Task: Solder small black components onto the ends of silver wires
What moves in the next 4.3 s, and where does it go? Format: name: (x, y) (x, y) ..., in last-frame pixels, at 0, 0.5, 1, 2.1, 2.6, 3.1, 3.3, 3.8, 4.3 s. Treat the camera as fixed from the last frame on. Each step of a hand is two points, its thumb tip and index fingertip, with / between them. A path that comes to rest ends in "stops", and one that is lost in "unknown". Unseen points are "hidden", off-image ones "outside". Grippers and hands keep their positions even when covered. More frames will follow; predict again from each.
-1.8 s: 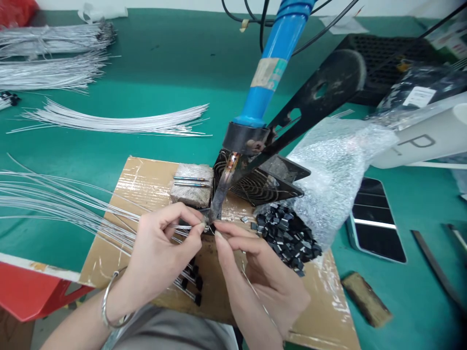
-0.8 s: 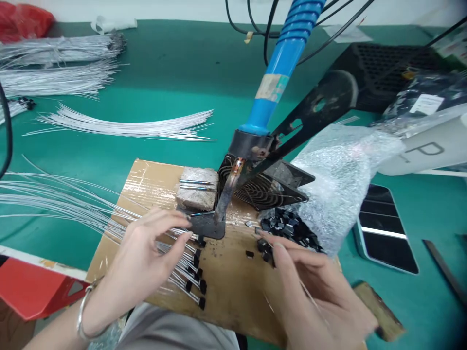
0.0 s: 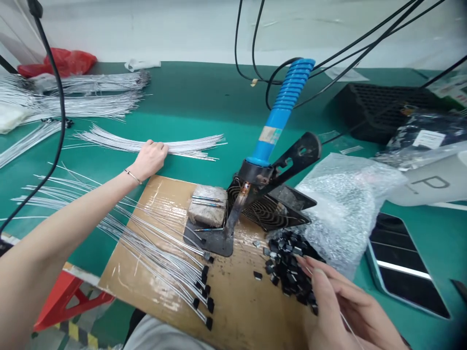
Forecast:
thin solder wire: (343, 317) hidden hidden (266, 315) (270, 321) (254, 329) (258, 329) (284, 312) (263, 331)
pair of silver wires: (152, 148) (138, 126) (115, 225) (143, 236) (141, 240) (135, 224) (135, 220) (140, 221) (142, 221)
left hand: (163, 152)/(166, 157) (139, 130)/(141, 136) (113, 225)/(106, 236) (140, 230)/(132, 243) (142, 233)/(133, 242) (197, 287)/(212, 277) (219, 290)/(219, 307) (219, 276)/(216, 290) (221, 280)/(214, 296)

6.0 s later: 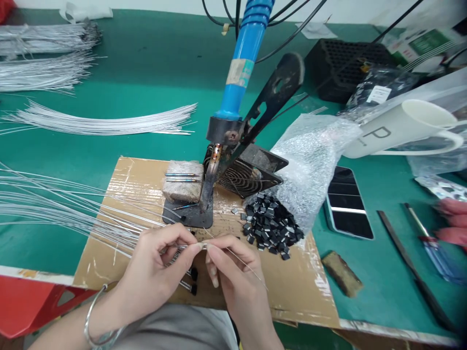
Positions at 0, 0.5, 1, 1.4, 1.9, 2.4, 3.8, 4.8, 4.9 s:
thin solder wire: (239, 260) (240, 261) (238, 262) (239, 266) (241, 266) (244, 267) (239, 264) (276, 275) (275, 274)
left hand: (197, 244)/(195, 259) (197, 245)/(194, 262) (197, 241)/(196, 259) (200, 240)/(196, 258) (198, 238)/(194, 254) (195, 242)/(196, 257) (194, 241)/(195, 253) (192, 236)/(193, 244) (192, 236)/(193, 244)
right hand: (209, 246)/(205, 249) (212, 247)/(206, 253) (210, 244)/(205, 251) (212, 244)/(203, 237) (212, 247)/(202, 240) (208, 246)/(203, 249) (213, 244)/(204, 245) (239, 227)/(236, 222) (235, 229)/(233, 226)

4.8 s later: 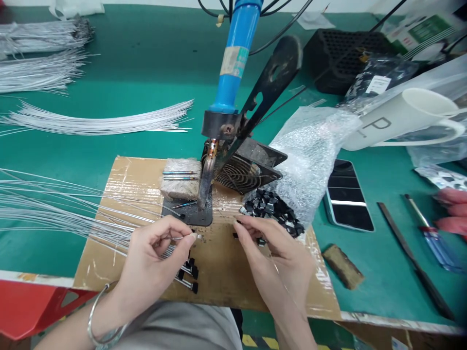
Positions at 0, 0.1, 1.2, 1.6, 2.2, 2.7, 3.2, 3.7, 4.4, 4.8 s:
thin solder wire: (277, 271) (276, 270) (250, 271) (250, 271) (251, 271) (244, 266) (244, 253) stops
small black component: hidden (234, 223) (205, 241) (205, 241) (204, 231) (203, 222) (203, 216) stops
left hand: (191, 235)/(193, 242) (191, 235)/(193, 242) (195, 238)/(197, 248) (195, 237)/(196, 249) (193, 229)/(194, 236) (193, 221)/(193, 227) (192, 214)/(192, 222) stops
right hand: (239, 224)/(235, 219) (235, 226)/(232, 223) (208, 236)/(206, 235) (207, 236)/(204, 236) (240, 239)/(237, 258) (220, 234)/(224, 250) (221, 224)/(225, 241) (218, 224)/(223, 240) stops

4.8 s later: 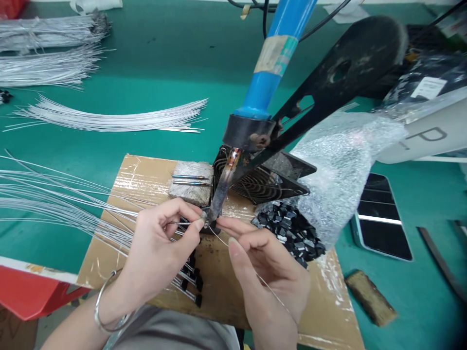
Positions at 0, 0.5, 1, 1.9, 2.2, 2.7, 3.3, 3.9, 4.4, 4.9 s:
thin solder wire: (257, 276) (256, 277) (255, 278) (253, 280) (253, 278) (250, 279) (246, 279) (241, 279) stops
right hand: (229, 237)/(233, 256) (228, 239)/(231, 257) (228, 236)/(229, 257) (224, 243)/(229, 256) (225, 242)/(229, 255) (223, 241)/(226, 255) (222, 245)/(226, 259) (219, 245)/(222, 253) (219, 246)/(221, 252) (219, 245)/(220, 249)

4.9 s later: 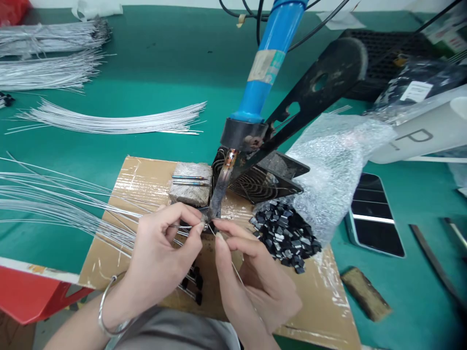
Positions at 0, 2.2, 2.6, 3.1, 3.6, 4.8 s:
thin solder wire: (238, 275) hidden (250, 292) (250, 283) (248, 283) (325, 292)
small black component: (210, 225) (206, 234) (210, 232) (211, 226) (212, 226) (196, 240)
left hand: (197, 224)/(201, 233) (195, 232)/(192, 238) (199, 229)/(197, 236) (199, 224)/(198, 231) (199, 224)/(199, 232) (171, 229)/(180, 224)

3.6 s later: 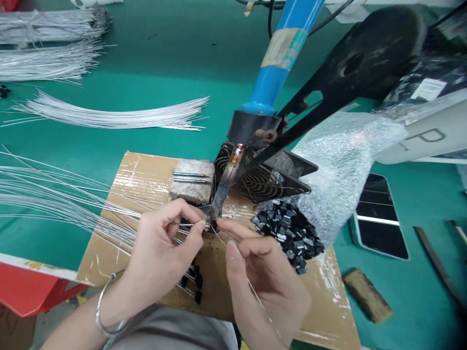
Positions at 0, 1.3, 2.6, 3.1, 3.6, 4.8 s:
thin solder wire: (250, 285) (328, 294) hidden hidden (276, 314) (266, 314)
small black component: (212, 225) (195, 238) stops
pair of silver wires: hidden hidden (109, 93) (88, 83) (92, 243) (121, 240)
left hand: (199, 223)/(199, 231) (170, 227)/(180, 223) (106, 101)/(115, 99) (93, 83)/(96, 93) (76, 240)/(68, 253) (120, 236)/(116, 248)
right hand: (230, 244)/(233, 261) (295, 245)/(300, 259) unknown

